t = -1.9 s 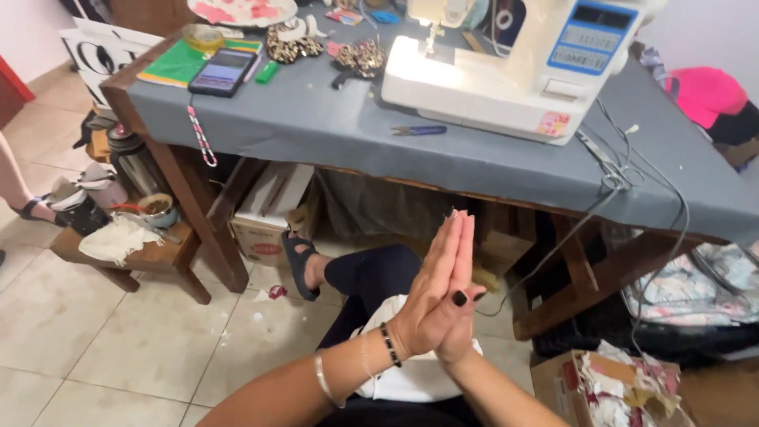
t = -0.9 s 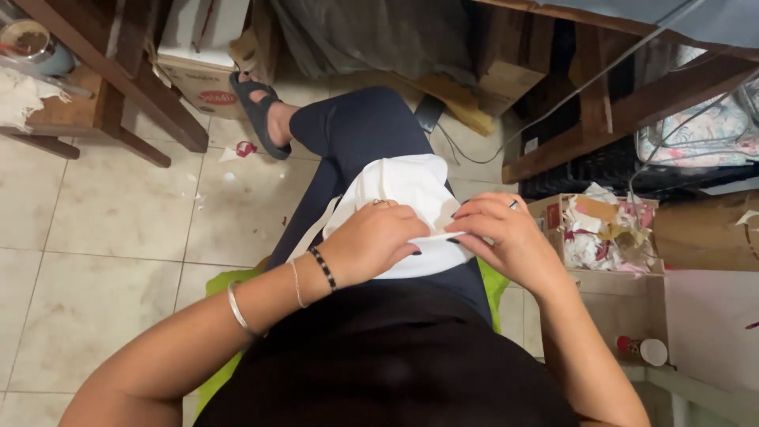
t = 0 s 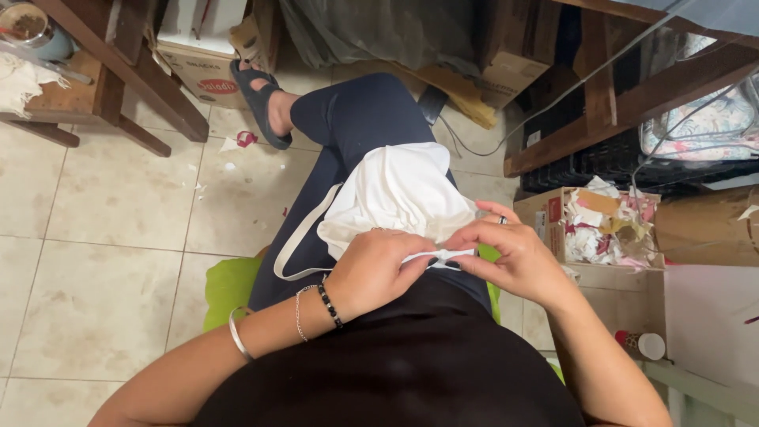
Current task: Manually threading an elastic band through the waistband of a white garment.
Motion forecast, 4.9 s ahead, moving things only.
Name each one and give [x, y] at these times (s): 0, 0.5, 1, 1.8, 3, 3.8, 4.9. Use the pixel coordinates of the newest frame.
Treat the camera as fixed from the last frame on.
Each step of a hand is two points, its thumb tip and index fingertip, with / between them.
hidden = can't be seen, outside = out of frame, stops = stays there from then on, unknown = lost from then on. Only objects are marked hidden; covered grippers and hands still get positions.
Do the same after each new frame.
white garment with elastic band: [397, 204] [396, 202] [397, 229] [398, 256] [413, 203] [431, 207] [404, 225]
left hand: [425, 259]/[437, 251] [428, 260]/[435, 255] [388, 322]/[396, 324] [335, 341]/[366, 353] [415, 240]/[423, 236] [426, 262]/[413, 242] [425, 242]/[426, 225]
right hand: [453, 262]/[450, 249] [443, 266]/[443, 253] [524, 187]/[511, 198] [469, 314]/[476, 300] [471, 166]/[452, 165] [495, 235]/[486, 230] [477, 226]/[476, 223]

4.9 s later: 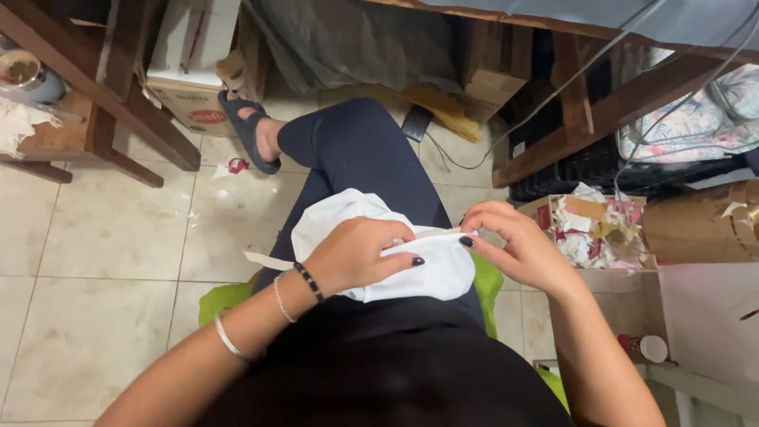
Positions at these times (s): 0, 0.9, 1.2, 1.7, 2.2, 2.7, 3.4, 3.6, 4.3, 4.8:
white garment with elastic band: [391, 243] [375, 241] [373, 238] [372, 239] [374, 241] [374, 240] [374, 239] [372, 239] [367, 239] [375, 252]
left hand: [412, 259]/[413, 242] [410, 254]/[415, 261] [406, 250]/[411, 262] [417, 270]/[423, 259] [408, 275]/[426, 254] [424, 275]/[436, 256] [423, 273]/[432, 266] [427, 275]/[431, 264] [414, 276]/[419, 276] [372, 313]/[382, 324]
right hand: [463, 241]/[461, 237] [450, 249]/[452, 252] [450, 246]/[454, 253] [449, 250]/[453, 256] [455, 249]/[456, 252] [458, 256]/[458, 254] [447, 269]/[443, 264] [440, 274]/[436, 261] [430, 274]/[430, 267] [439, 279]/[442, 268]

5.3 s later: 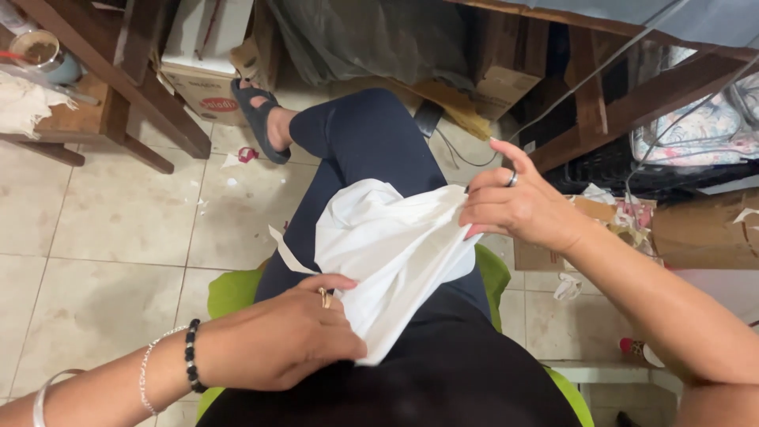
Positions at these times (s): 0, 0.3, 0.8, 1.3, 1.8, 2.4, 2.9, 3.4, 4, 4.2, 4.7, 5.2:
white garment with elastic band: [389, 251] [394, 234] [395, 224] [440, 230] [387, 234] [374, 233] [372, 230] [372, 232] [375, 239] [375, 240] [379, 247] [392, 273]
left hand: [345, 343]/[358, 358] [401, 283]/[400, 291] [428, 252]/[437, 251] [394, 287]/[399, 251] [416, 270]/[420, 242] [428, 273]/[433, 270] [427, 277]/[430, 267] [411, 298]/[407, 299] [389, 300]/[397, 305] [405, 312]/[398, 318] [393, 342]/[395, 353] [360, 421]/outside
right hand: [459, 237]/[457, 216] [462, 222]/[439, 214] [451, 257]/[448, 249] [543, 211]/[531, 206] [472, 242]/[463, 238] [449, 270]/[447, 265] [437, 282]/[438, 274] [430, 298]/[435, 278] [428, 300]/[423, 296] [418, 310]/[423, 302] [430, 355]/[435, 331] [467, 269]/[464, 258]

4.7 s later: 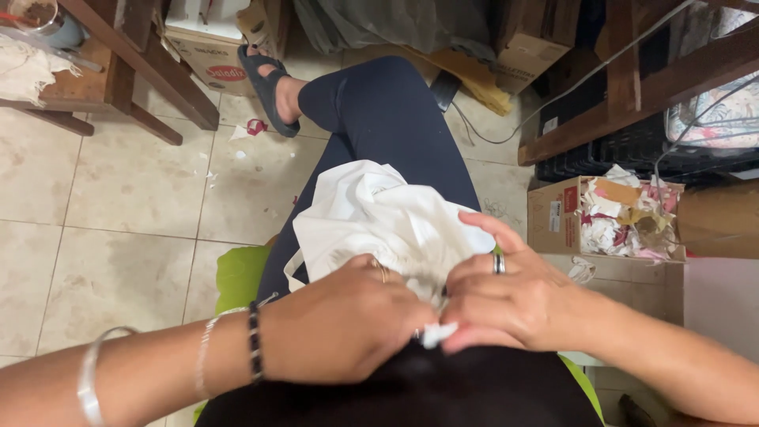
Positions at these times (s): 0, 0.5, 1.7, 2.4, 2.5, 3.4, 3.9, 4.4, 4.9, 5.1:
white garment with elastic band: [389, 228] [402, 256] [425, 195] [420, 197] [426, 197] [426, 184] [429, 189] [449, 261] [423, 217] [393, 176]
left hand: [402, 328]/[403, 339] [365, 413]/[354, 418] [371, 236]/[380, 228] [308, 214]/[333, 215] [288, 209]/[322, 208] [279, 179]/[314, 192] [304, 166]/[350, 177] [161, 407]/[163, 365] [108, 286]/[147, 276] [102, 225]/[132, 200]
right hand: [440, 343]/[447, 318] [483, 252]/[480, 241] [453, 273]/[454, 261] [511, 265]/[514, 253] [539, 255]/[526, 240] [553, 194]/[542, 192] [464, 292]/[458, 276] [726, 246]/[704, 222] [684, 171]/[661, 177] [672, 135]/[655, 128]

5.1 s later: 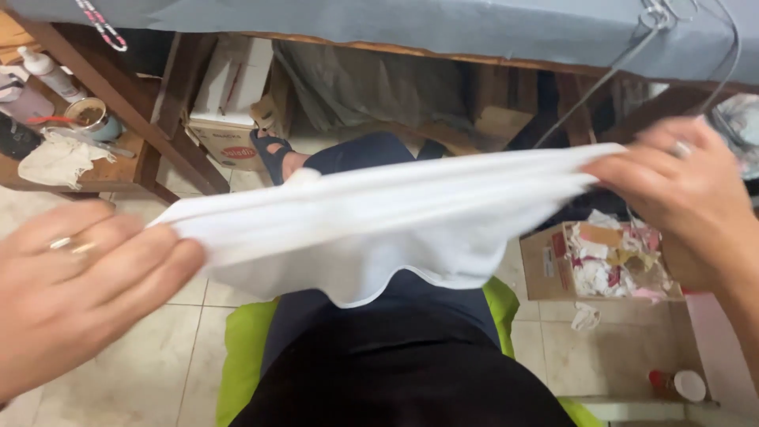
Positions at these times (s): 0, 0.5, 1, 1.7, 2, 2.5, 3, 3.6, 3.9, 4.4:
white garment with elastic band: [385, 223] [344, 270] [315, 254] [380, 227] [390, 228] [392, 238] [391, 239] [389, 240] [383, 246] [389, 241]
left hand: [172, 262]/[196, 243] [228, 125]/[248, 131] [208, 59]/[219, 69] [391, 265]/[374, 280] [438, 237]/[434, 244] [437, 227]/[430, 217] [411, 244]/[416, 244] [419, 244]/[419, 217] [425, 214]/[401, 230] [396, 282]/[408, 267]
right hand: [604, 185]/[588, 180] [424, 414]/[435, 403] unknown

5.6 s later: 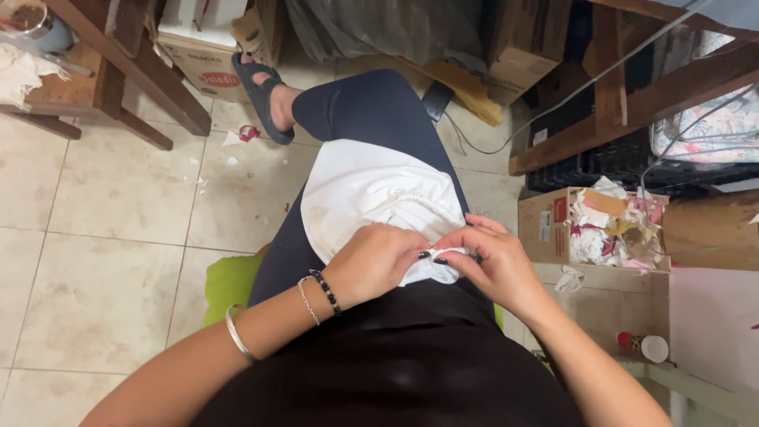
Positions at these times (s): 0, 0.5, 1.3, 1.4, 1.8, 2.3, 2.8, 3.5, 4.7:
white garment with elastic band: [382, 204] [381, 206] [398, 216] [397, 210] [399, 214] [392, 216] [394, 216] [393, 211] [399, 220]
left hand: [420, 255]/[429, 254] [420, 267]/[422, 274] [402, 275]/[401, 287] [411, 277]/[409, 287] [396, 292]/[408, 279] [400, 293]/[411, 281] [396, 319]/[399, 278] [401, 305]/[386, 271] [364, 280]/[365, 288]
right hand: [438, 257]/[439, 248] [433, 270]/[441, 263] [446, 283]/[431, 246] [434, 296]/[423, 254] [436, 288]/[434, 279] [439, 300]/[429, 293] [435, 291]/[426, 286] [418, 297]/[407, 290] [447, 279]/[445, 270]

